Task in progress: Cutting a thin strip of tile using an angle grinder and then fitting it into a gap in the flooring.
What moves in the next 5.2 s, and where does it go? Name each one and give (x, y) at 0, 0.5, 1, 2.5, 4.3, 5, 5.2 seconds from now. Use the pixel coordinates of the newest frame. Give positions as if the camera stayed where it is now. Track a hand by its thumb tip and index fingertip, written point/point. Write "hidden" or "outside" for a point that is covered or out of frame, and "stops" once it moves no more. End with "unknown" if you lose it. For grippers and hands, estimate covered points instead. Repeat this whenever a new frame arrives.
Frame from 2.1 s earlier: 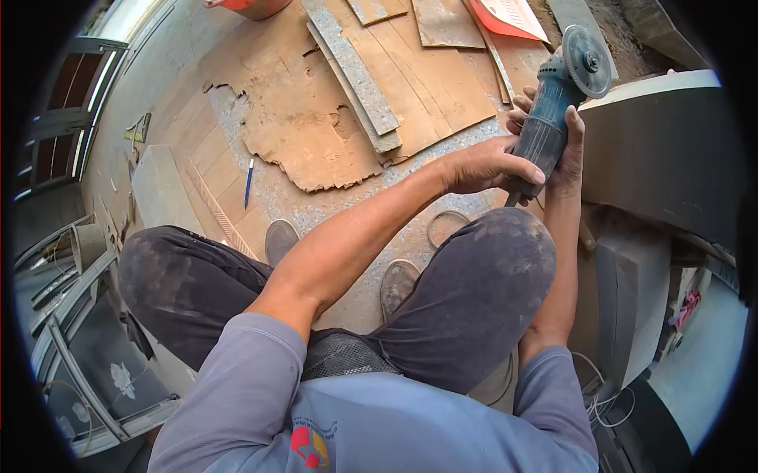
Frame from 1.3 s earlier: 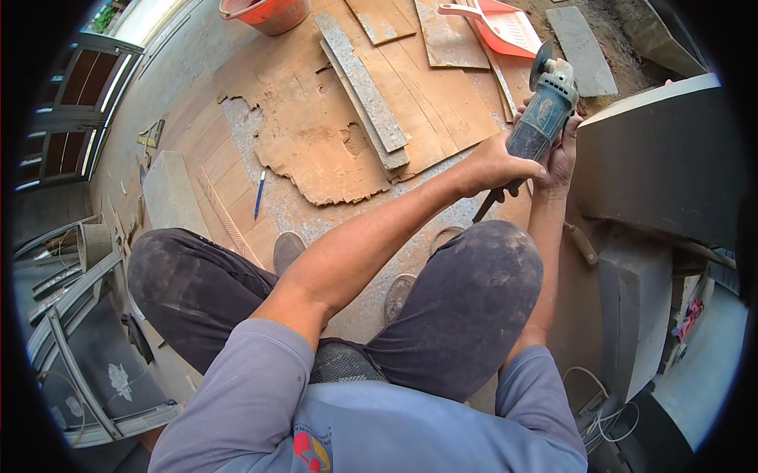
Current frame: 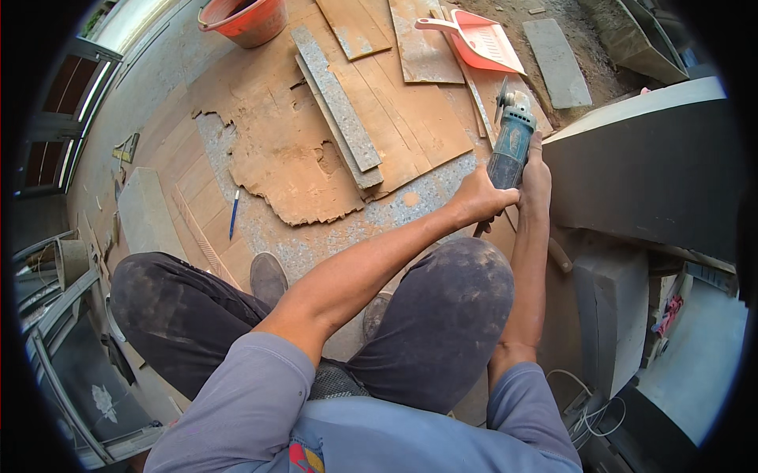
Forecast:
teal corded angle grinder: (512, 144) (505, 138) (464, 172) (439, 179) (427, 153) (410, 128) (405, 120)
left hand: (519, 196)/(497, 179) (460, 170)/(442, 142) (360, 157)/(340, 106) (368, 155)/(345, 107) (369, 157)/(346, 114) stops
right hand: (542, 131)/(505, 140) (493, 140)/(499, 145) (454, 178)/(465, 178) (430, 187)/(447, 190) (418, 162)/(434, 168) (400, 138)/(417, 145) (395, 130)/(411, 138)

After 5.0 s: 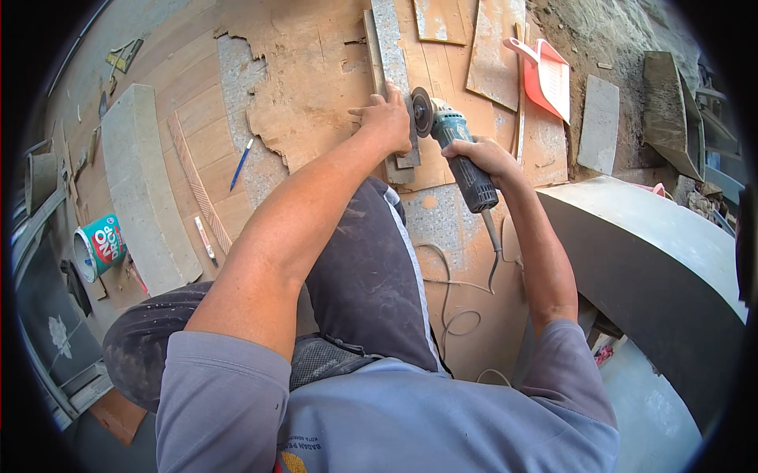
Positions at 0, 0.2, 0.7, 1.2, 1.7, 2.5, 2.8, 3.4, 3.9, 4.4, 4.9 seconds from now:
teal corded angle grinder: (457, 143) (455, 133) (453, 101) (482, 148) (469, 206) (466, 180) (464, 161) (455, 126) (454, 90) (474, 182) (468, 197)
right hand: (447, 151)/(455, 159) (445, 141)/(452, 149) (438, 101)/(447, 109) (472, 150)/(477, 159) (462, 215)/(470, 219) (458, 187)/(466, 193) (456, 168)/(463, 175) (444, 131)/(452, 139) (439, 88)/(449, 98) (466, 189)/(472, 195) (460, 204)/(467, 208)

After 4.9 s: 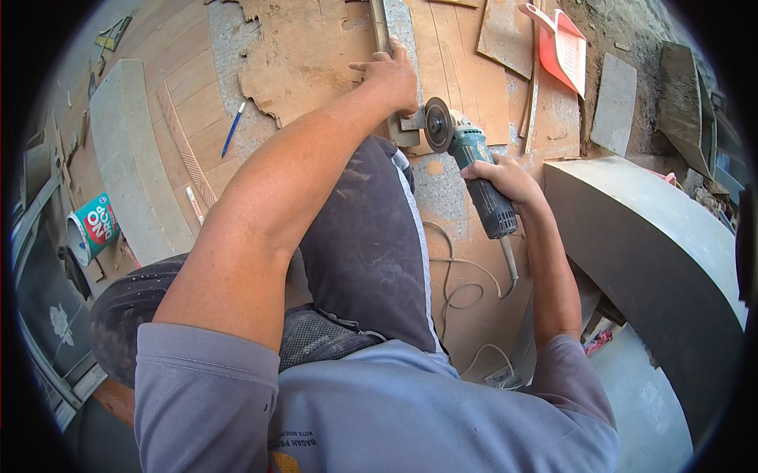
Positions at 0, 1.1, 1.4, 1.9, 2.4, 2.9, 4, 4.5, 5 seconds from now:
teal corded angle grinder: (476, 164) (475, 168) (473, 154) (469, 127) (463, 76) (487, 121) (472, 133) (465, 84) (463, 70)
right hand: (467, 171)/(474, 175) (467, 175)/(475, 179) (464, 161)/(472, 167) (460, 134)/(468, 143) (452, 80)/(459, 90) (477, 125)/(484, 136) (462, 138)/(469, 146) (455, 86)/(463, 97) (449, 68)/(458, 78)

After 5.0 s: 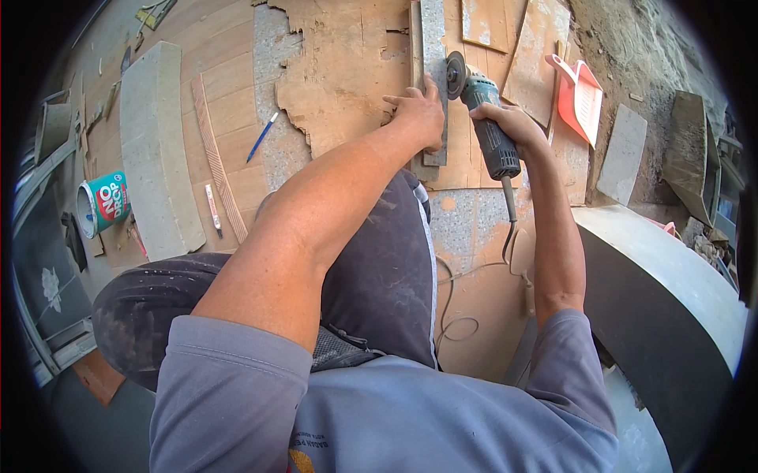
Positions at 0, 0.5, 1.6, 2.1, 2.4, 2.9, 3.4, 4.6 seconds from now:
teal corded angle grinder: (486, 114) (485, 162) (488, 201) (487, 175) (486, 157) (484, 126) (489, 101) (484, 142)
right hand: (474, 111)/(479, 121) (477, 166)/(483, 175) (479, 207)/(483, 210) (478, 182)/(483, 189) (478, 162)/(483, 171) (475, 128)/(481, 139) (479, 101)/(484, 112) (475, 145)/(480, 155)

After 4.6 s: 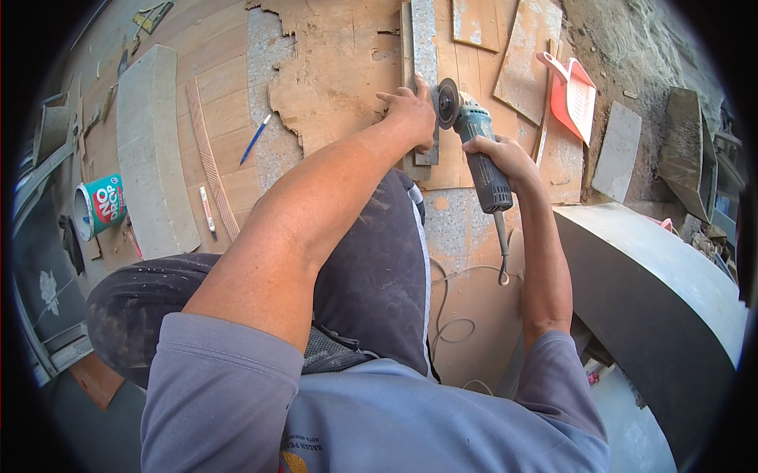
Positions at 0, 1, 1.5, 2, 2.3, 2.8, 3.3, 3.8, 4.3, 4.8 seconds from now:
teal corded angle grinder: (477, 142) (476, 199) (478, 220) (476, 211) (477, 196) (479, 167) (481, 115) (479, 97) (479, 110) (478, 146)
right hand: (468, 145)/(474, 155) (467, 205)/(473, 209) (471, 228)/(478, 229) (469, 217)/(475, 220) (469, 201)/(475, 208) (470, 172)/(476, 179) (470, 113)/(475, 126) (467, 96)/(474, 107) (466, 108)/(472, 118) (468, 148)/(474, 157)

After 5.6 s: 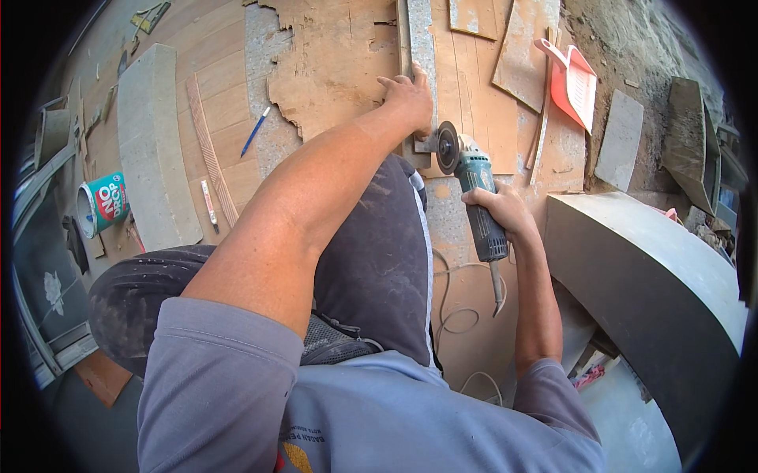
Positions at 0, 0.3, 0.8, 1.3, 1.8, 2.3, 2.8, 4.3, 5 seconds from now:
teal corded angle grinder: (477, 189) (481, 204) (475, 192) (476, 165) (478, 111) (479, 78) (478, 118) (474, 209) (475, 161)
right hand: (470, 196)/(476, 198) (474, 210)/(482, 214) (465, 199)/(475, 201) (467, 169)/(474, 176) (466, 112)/(474, 124) (463, 75)/(473, 87) (466, 119)/(475, 130) (463, 216)/(479, 218) (464, 166)/(474, 171)

